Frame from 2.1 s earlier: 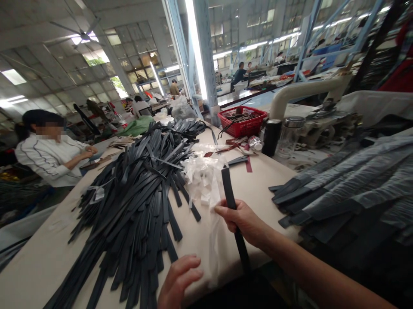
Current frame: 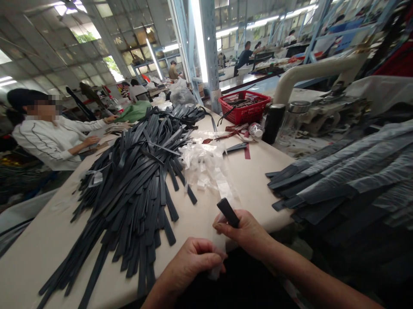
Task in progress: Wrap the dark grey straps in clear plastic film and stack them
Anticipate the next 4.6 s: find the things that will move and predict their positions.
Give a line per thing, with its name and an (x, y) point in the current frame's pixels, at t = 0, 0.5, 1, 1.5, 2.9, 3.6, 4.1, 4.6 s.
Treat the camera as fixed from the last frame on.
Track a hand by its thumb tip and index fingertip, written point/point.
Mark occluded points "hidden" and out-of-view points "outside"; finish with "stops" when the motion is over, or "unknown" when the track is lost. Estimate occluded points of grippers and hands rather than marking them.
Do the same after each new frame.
dark grey strap: (237, 227) (240, 215) (233, 210) (169, 273) outside outside outside outside
clear plastic film sleeve: (218, 249) (150, 191) (94, 307) outside outside outside stops
left hand: (223, 256)/(225, 261) (135, 212)/(135, 222) unknown
right hand: (214, 225)/(218, 231) (228, 198)/(219, 200) (225, 195)/(218, 201) (154, 295)/outside outside outside outside outside

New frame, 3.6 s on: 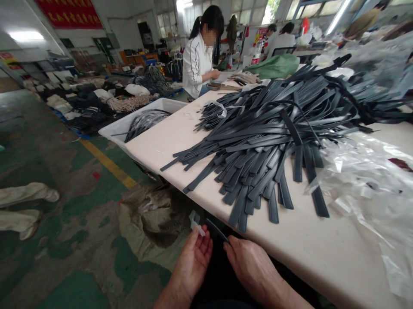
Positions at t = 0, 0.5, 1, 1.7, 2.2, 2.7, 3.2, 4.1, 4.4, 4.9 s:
dark grey strap: (223, 238) (220, 246) (221, 245) (213, 248) (221, 240) (223, 244) (219, 250) (216, 248) (220, 254) (231, 251)
clear plastic film sleeve: (196, 224) (194, 224) (195, 225) (193, 236) (205, 240) (192, 234) (195, 232) (198, 237) (192, 236) (196, 232)
left hand: (198, 229)/(199, 228) (196, 228)/(197, 226) (197, 228)/(198, 226) (204, 243)/(204, 247) (205, 242)/(211, 244) (194, 230)/(194, 232) (193, 229)/(194, 228) (202, 234)/(202, 235) (194, 233)/(196, 233) (207, 235)/(211, 235)
right hand: (230, 243)/(229, 255) (227, 252)/(228, 265) (231, 252)/(230, 259) (208, 257)/(213, 257) (212, 255)/(213, 261) (226, 248)/(229, 270) (225, 255)/(232, 274) (217, 249)/(220, 275) (228, 257)/(217, 237) (244, 254)/(230, 231)

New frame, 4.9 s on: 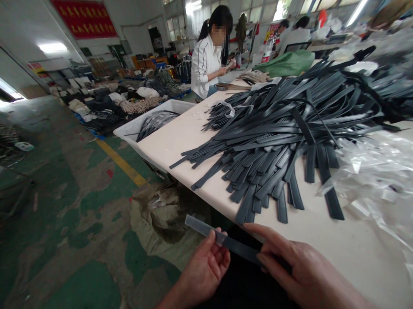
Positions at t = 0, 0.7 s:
dark grey strap: (237, 248) (252, 250)
right hand: (251, 250)/(237, 228) (265, 259)/(251, 229)

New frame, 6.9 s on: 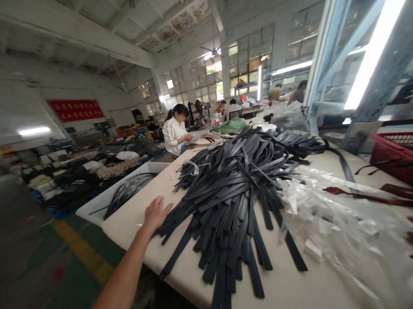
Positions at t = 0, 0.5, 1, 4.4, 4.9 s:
clear plastic film sleeve: hidden (395, 203) (412, 269) (218, 244) (210, 237)

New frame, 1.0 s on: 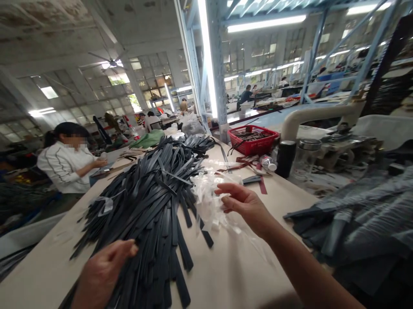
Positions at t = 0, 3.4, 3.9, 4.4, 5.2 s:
dark grey strap: hidden (180, 298) (177, 308) outside outside
clear plastic film sleeve: (229, 210) (134, 288) (123, 287) outside outside
left hand: (135, 242)/(136, 254) (158, 266)/(157, 265) (142, 267)/(139, 265) outside outside

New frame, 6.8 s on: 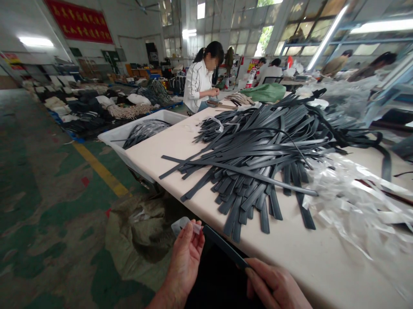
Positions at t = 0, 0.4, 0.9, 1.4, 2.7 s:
dark grey strap: (227, 249) (223, 253) (219, 256) (227, 254) (222, 252)
clear plastic film sleeve: (182, 227) (183, 229) (190, 241) (191, 233) (197, 233)
left hand: (189, 225)/(191, 223) (191, 228)/(192, 226) (200, 239)/(202, 239) (208, 242)/(211, 242) (219, 246)/(222, 246)
right hand: (244, 267)/(246, 290) (238, 267)/(242, 290) (232, 264)/(224, 256) (239, 260)/(227, 237) (248, 263)/(235, 241)

